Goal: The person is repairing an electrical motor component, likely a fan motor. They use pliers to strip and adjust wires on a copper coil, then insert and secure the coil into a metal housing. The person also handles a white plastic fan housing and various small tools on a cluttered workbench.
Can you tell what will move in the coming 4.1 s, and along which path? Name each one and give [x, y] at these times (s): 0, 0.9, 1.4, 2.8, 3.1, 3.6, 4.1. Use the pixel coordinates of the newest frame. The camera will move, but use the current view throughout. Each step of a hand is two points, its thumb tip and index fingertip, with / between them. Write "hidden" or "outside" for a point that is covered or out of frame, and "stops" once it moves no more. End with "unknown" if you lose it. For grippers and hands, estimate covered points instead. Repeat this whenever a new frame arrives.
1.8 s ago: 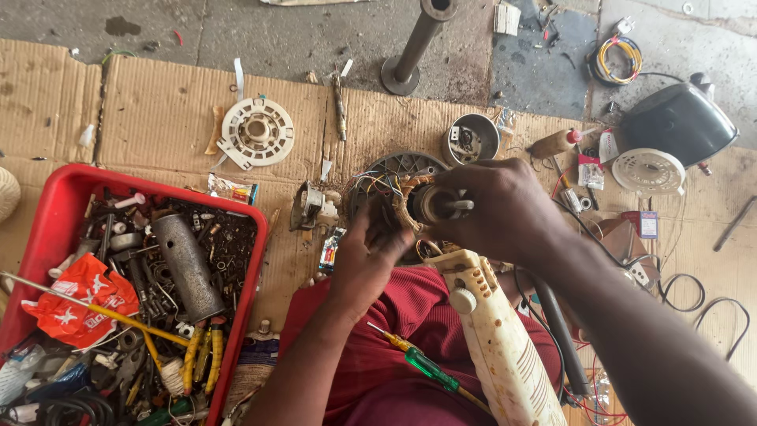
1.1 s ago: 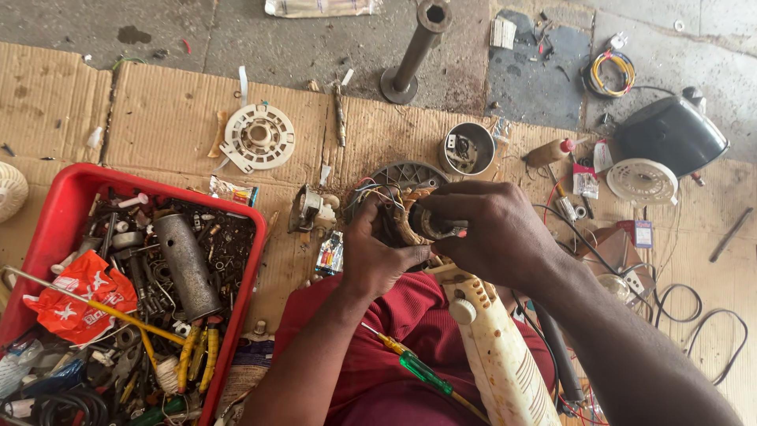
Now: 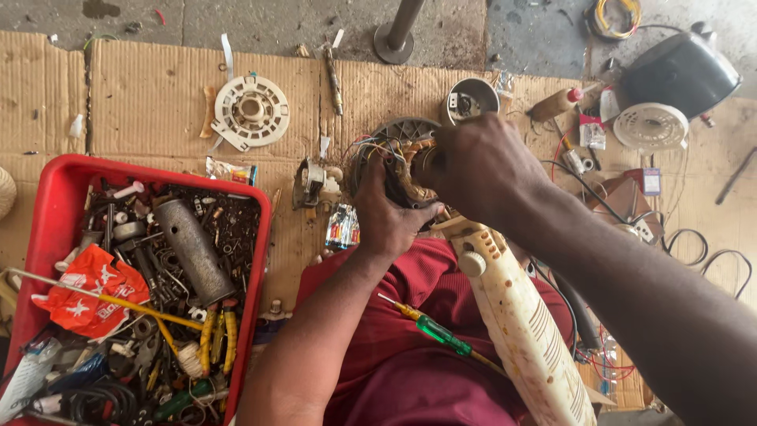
left hand: [443, 203]/[399, 147] [442, 206]/[390, 148] [439, 206]/[391, 149] [451, 194]/[409, 145] stops
right hand: [425, 168]/[443, 172] [430, 170]/[455, 181] [419, 163]/[447, 177] [424, 172]/[437, 162] [419, 184]/[423, 174] [413, 185]/[404, 150] [429, 176]/[429, 164]

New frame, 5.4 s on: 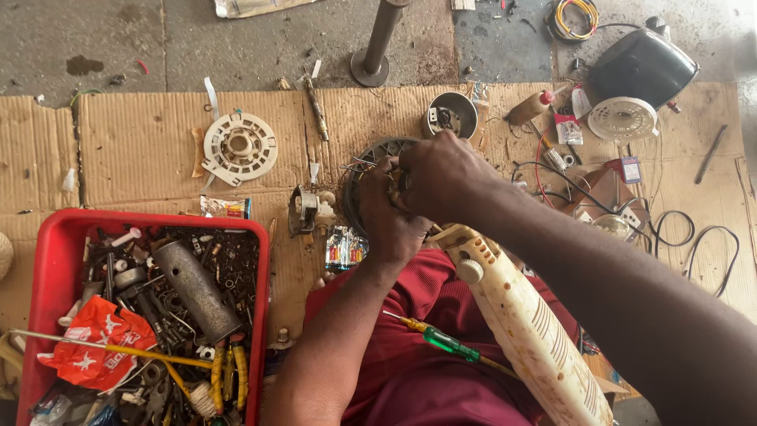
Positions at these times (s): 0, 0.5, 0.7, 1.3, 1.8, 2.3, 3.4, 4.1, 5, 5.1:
metal rotor with shaft: [407, 182] [408, 180] [410, 178] [407, 177] [402, 180] [408, 182] [410, 180] [409, 176] [426, 171] [426, 173]
copper stator coil: [397, 186] [396, 187] [395, 186] [394, 184] [396, 186] [399, 186] [397, 182] [398, 179] [403, 170] [402, 172]
left hand: [441, 199]/[395, 160] [445, 200]/[394, 157] [444, 201]/[396, 156] [438, 194]/[396, 156] [444, 198]/[399, 156] [444, 197]/[396, 154] [440, 192]/[397, 148] [435, 200]/[397, 154] [424, 183]/[397, 155] [427, 185]/[399, 153]
right hand: [417, 188]/[414, 185] [414, 191]/[414, 178] [411, 194]/[408, 176] [404, 187]/[413, 169] [404, 177]/[425, 171] [419, 187]/[407, 168] [416, 190]/[406, 183] [417, 197]/[428, 176] [391, 172]/[420, 140] [397, 171]/[415, 150]

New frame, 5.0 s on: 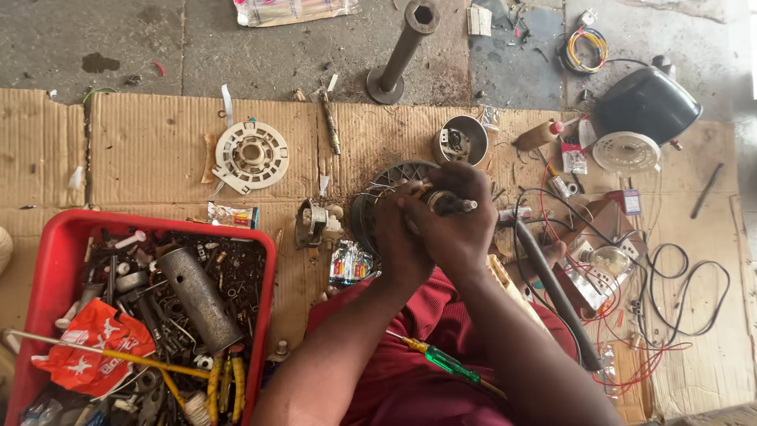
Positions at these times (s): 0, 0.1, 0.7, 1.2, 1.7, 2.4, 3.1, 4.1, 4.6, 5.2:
metal rotor with shaft: [442, 204] [442, 205] [503, 189] [697, 226] [615, 263] [591, 276] [602, 267] [567, 255] stops
copper stator coil: [419, 201] [418, 203] [434, 200] [446, 207] [457, 218] [487, 206] [310, 260] [314, 267] stops
left hand: [439, 214]/[414, 186] [441, 217]/[416, 184] [458, 219]/[418, 173] [469, 226]/[413, 166] [438, 251]/[423, 160] [461, 227]/[437, 143] [315, 274]/[284, 257] [407, 195]/[404, 181] [415, 173]/[409, 170] [455, 234]/[460, 224]
right hand: [406, 202]/[437, 172] [412, 202]/[432, 182] [465, 200]/[477, 170] [703, 213]/[750, 187] [629, 245]/[628, 234] [606, 260]/[604, 255] [626, 256]/[624, 252] [596, 243]/[584, 237] [596, 244]/[581, 238] [592, 244]/[572, 223]

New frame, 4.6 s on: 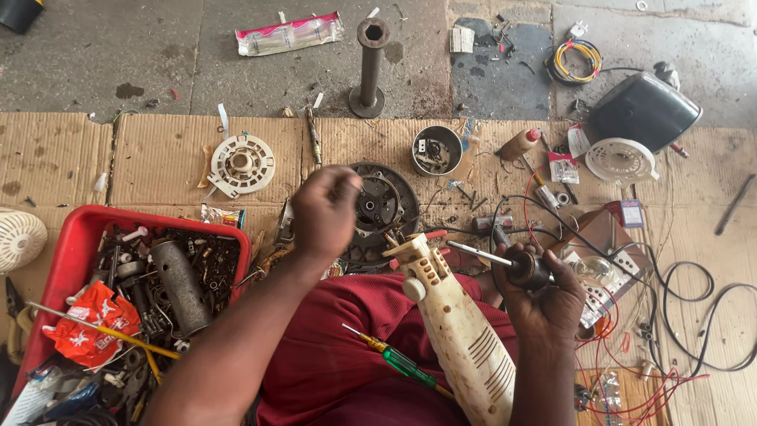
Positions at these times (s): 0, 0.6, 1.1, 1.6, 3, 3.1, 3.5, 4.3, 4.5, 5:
metal rotor with shaft: [526, 269] [511, 265] [436, 286] [368, 276] [371, 298] [372, 298] [379, 303] [359, 292] [357, 290] [319, 274]
left hand: [359, 181]/[357, 180] [370, 230]/[376, 221] [415, 290]/[418, 282] [376, 267]/[377, 259] [381, 298]/[383, 285] [384, 299]/[386, 286] [397, 317]/[391, 302] [393, 312]/[375, 300] [387, 299]/[371, 291] [304, 256]/[310, 255]
right hand: [553, 255]/[541, 249] [529, 248]/[514, 229] [428, 309]/[425, 250] [426, 297]/[419, 291] [407, 308]/[401, 286] [409, 312]/[404, 291] [419, 334]/[414, 312] [416, 325]/[408, 304] [414, 313]/[411, 295] [439, 313]/[435, 295]

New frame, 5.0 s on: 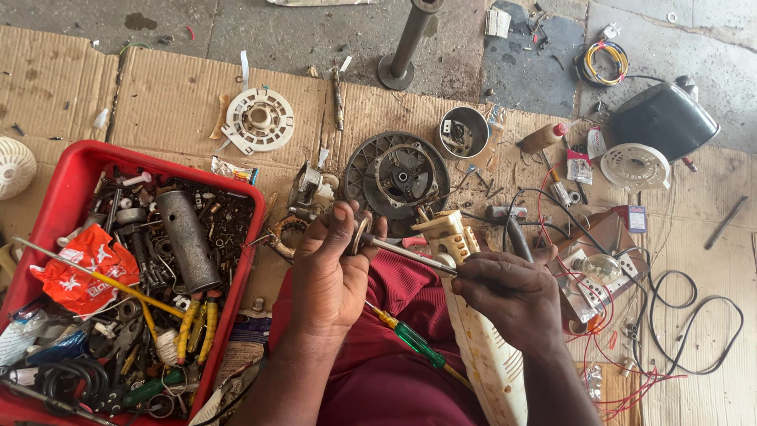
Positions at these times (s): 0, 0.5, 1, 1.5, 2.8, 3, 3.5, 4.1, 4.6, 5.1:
metal rotor with shaft: [349, 234] [348, 237] [355, 242] [402, 258] [459, 175] [464, 178] [522, 155] [538, 143] [473, 143] [451, 160]
left hand: [341, 212]/[346, 212] [335, 220]/[347, 216] [356, 238]/[358, 242] [411, 265]/[413, 268] [480, 151]/[472, 143] [475, 164]/[471, 163] [404, 171]/[411, 160] [402, 187]/[410, 174] [400, 187]/[386, 174] [392, 190]/[388, 181]
right hand: [464, 288]/[462, 270] [452, 282]/[454, 263] [440, 284]/[439, 266] [427, 291]/[425, 292] [449, 209]/[450, 157] [457, 206]/[466, 134] [546, 152]/[532, 125] [550, 143]/[560, 124] [448, 156]/[472, 131] [441, 183]/[437, 135]

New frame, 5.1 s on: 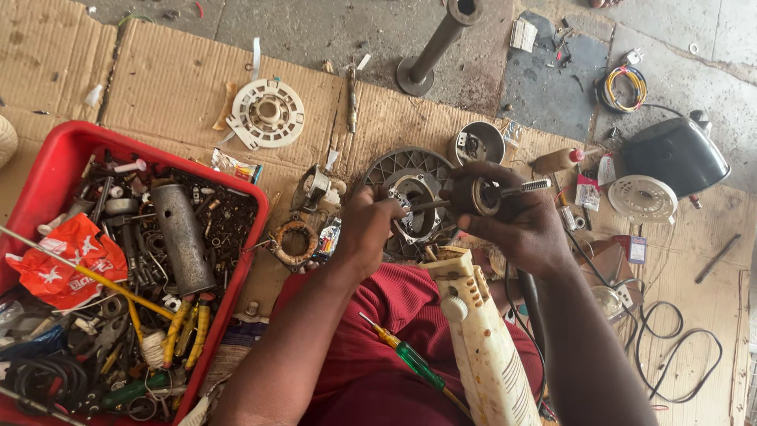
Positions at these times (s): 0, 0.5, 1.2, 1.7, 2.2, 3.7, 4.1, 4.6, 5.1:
metal rotor with shaft: [475, 196] [473, 206] [457, 206] [436, 201] [435, 198] [433, 200] [432, 200] [428, 199] [421, 199]
left hand: [400, 208]/[395, 197] [400, 184]/[402, 182] [398, 179]/[413, 176] [394, 175]/[411, 175] [396, 175]/[412, 178] [397, 178]/[413, 184] stops
right hand: [462, 220]/[463, 167] [479, 230]/[483, 176] [438, 195]/[480, 237] [432, 206]/[426, 208] [439, 191]/[454, 216] [424, 180]/[454, 218] [427, 202]/[455, 211] [417, 214]/[434, 202] [411, 218]/[434, 206]

